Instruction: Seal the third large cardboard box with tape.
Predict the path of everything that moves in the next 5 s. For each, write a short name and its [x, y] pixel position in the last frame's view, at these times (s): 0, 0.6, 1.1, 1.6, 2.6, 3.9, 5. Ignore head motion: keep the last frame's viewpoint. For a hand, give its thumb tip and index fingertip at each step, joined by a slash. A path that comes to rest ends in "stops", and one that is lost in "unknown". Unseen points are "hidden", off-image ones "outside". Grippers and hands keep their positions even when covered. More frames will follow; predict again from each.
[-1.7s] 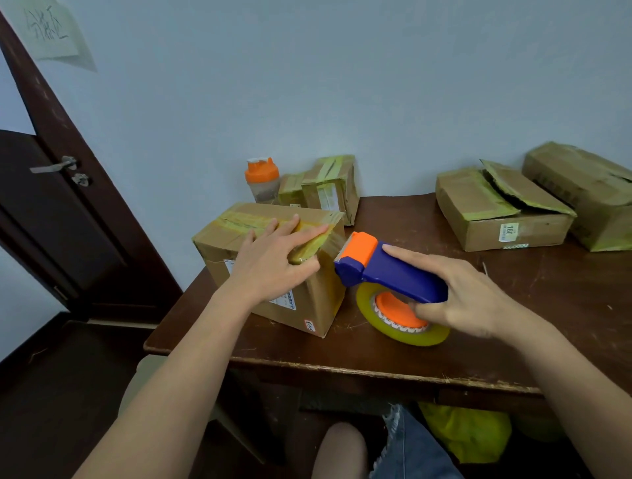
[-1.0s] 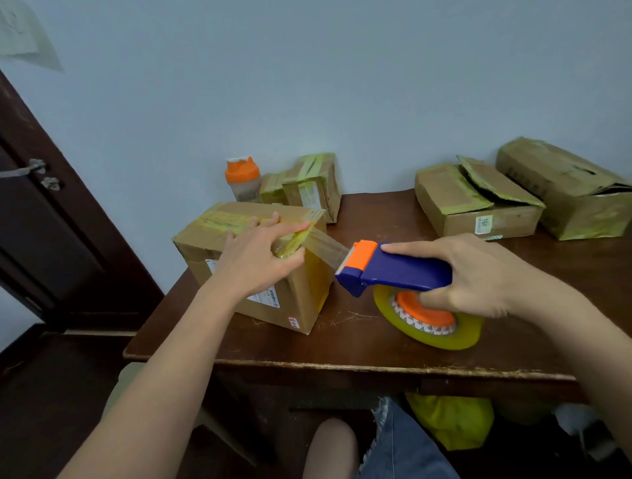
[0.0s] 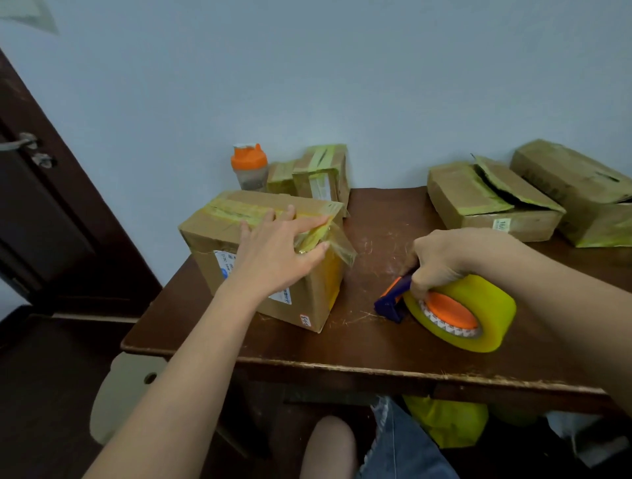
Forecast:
large taped cardboard box with shipping label: [267, 257] [266, 258] [264, 257] [263, 257] [270, 265] [269, 268] [300, 267]
blue and orange tape dispenser with yellow roll: [449, 307] [458, 297] stops
left hand: [329, 241]/[329, 209] [326, 251]/[330, 208] [328, 246]/[331, 208] [326, 252]/[331, 209] [241, 200]/[201, 213] [204, 225]/[226, 232] [273, 213]/[279, 199]
right hand: [414, 302]/[408, 280] [340, 244]/[348, 249] [341, 233]/[329, 238] [333, 242]/[336, 245] [260, 199]/[332, 186] [320, 215]/[333, 187] [294, 235]/[286, 225]

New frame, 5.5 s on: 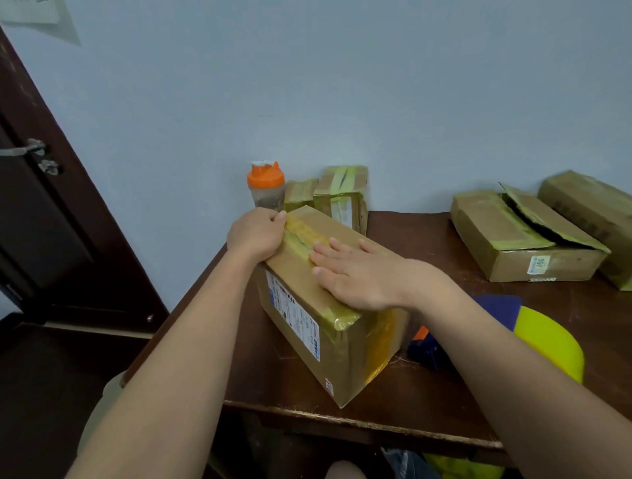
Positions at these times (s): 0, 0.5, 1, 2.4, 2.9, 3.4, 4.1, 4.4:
large taped cardboard box with shipping label: [331, 301] [329, 300] [331, 299] [330, 318] [352, 308] [359, 303] [366, 301] [366, 304]
blue and orange tape dispenser with yellow roll: [509, 341] [509, 341] [509, 341] [509, 341] [509, 341] [509, 341] [496, 367] [496, 368]
left hand: [281, 209]/[275, 234] [285, 204]/[274, 234] [288, 205]/[278, 233] [370, 316]/[334, 251] [336, 310]/[347, 275] [347, 299]/[346, 269] [363, 313]/[383, 278] [363, 313]/[386, 278]
right hand: [315, 265]/[308, 247] [294, 234]/[284, 214] [358, 263]/[330, 261] [397, 256]/[366, 246] [387, 279]/[383, 262] [449, 289]/[449, 255] [471, 368]/[449, 314] [490, 342]/[461, 320]

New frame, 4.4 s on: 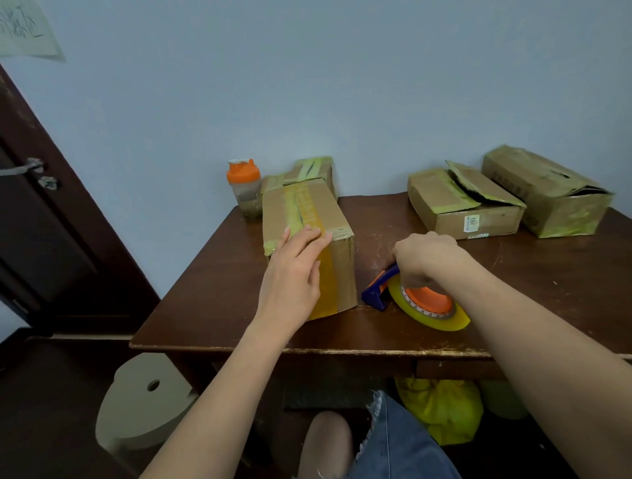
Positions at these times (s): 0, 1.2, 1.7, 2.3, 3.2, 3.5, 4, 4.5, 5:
blue and orange tape dispenser with yellow roll: [421, 295] [472, 306] [465, 308] [390, 294] [433, 250] [444, 231] [437, 226] stops
left hand: [314, 262]/[328, 232] [382, 309]/[394, 305] [378, 310]/[381, 303] [261, 256]/[270, 246] [213, 200]/[218, 212] [241, 240]/[252, 247] [248, 231]/[256, 239] [249, 235]/[257, 242] [244, 245]/[257, 252]
right hand: [415, 277]/[398, 266] [468, 264]/[397, 264] [463, 270]/[392, 266] [400, 289]/[347, 231] [422, 239]/[389, 197] [445, 215]/[399, 185] [441, 210]/[394, 182] stops

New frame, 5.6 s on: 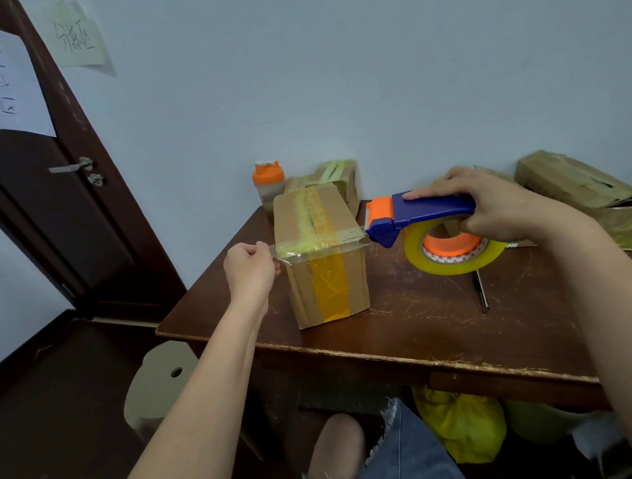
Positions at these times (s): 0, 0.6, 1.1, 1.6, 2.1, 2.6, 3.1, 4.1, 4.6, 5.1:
large taped cardboard box with shipping label: [321, 255] [321, 255] [320, 254] [294, 249] [287, 246] [278, 242] [279, 243] [283, 239] [276, 241] [274, 241]
blue and orange tape dispenser with yellow roll: [442, 232] [438, 241] [429, 256] [385, 263] [378, 265] [350, 275] [344, 276] [385, 268] [409, 287] [402, 296]
left hand: [255, 245]/[268, 250] [270, 256]/[278, 261] [271, 253]/[277, 257] [266, 253]/[270, 237] [294, 278]/[298, 234] [276, 271]/[286, 232] [291, 267]/[296, 231] [302, 245]/[305, 227] [297, 245]/[301, 228] [289, 266]/[297, 215]
right hand: [460, 216]/[406, 191] [458, 224]/[404, 201] [443, 245]/[399, 214] [400, 254]/[362, 219] [387, 261]/[356, 221] [360, 279]/[339, 237] [349, 285]/[330, 237] [373, 255]/[331, 245] [388, 271]/[368, 270] [378, 305]/[371, 273]

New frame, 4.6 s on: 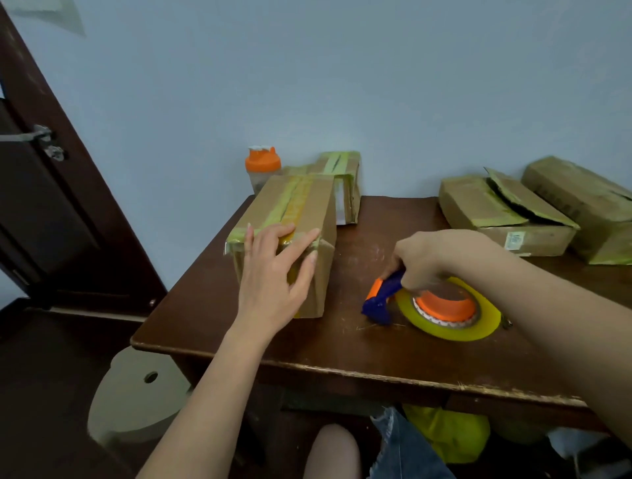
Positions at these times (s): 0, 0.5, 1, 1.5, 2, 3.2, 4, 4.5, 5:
large taped cardboard box with shipping label: [284, 243] [283, 243] [283, 245] [279, 251] [274, 252] [273, 250] [274, 246] stops
blue and orange tape dispenser with yellow roll: [437, 303] [425, 311] [434, 297] stops
left hand: [312, 250]/[315, 229] [299, 273]/[312, 214] [222, 226]/[223, 206] [225, 250]/[233, 229] [227, 242]/[232, 218] [258, 255]/[254, 236] [244, 251]/[252, 234] [231, 248]/[250, 233] [243, 254]/[248, 238]
right hand: [413, 284]/[385, 279] [397, 320]/[385, 281] [333, 237]/[322, 247] [332, 239]/[321, 236] [325, 213]/[312, 202] [292, 248]/[291, 232] [311, 239]/[298, 227] [326, 236]/[309, 219] [316, 246]/[310, 225]

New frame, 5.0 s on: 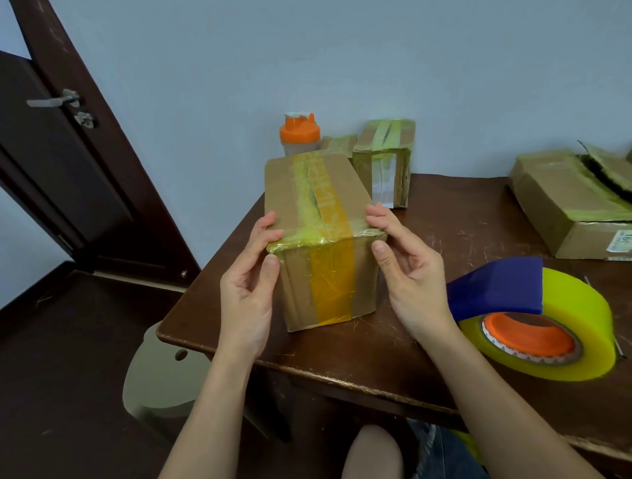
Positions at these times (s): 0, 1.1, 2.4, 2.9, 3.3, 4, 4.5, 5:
large taped cardboard box with shipping label: [324, 240] [322, 240] [321, 238] [324, 237] [306, 244] [307, 245] [351, 254] [353, 251]
left hand: [281, 250]/[288, 231] [288, 246]/[285, 228] [284, 214]/[269, 194] [266, 217]/[267, 200] [326, 227]/[296, 210] [279, 233]/[286, 197] [375, 281]/[353, 226] [339, 247]/[342, 226]
right hand: [373, 244]/[366, 216] [370, 231]/[362, 214] [342, 197]/[357, 185] [377, 204]/[368, 183] [362, 198]/[353, 177] [367, 200]/[362, 203] [376, 247]/[369, 220] [386, 241]/[375, 228]

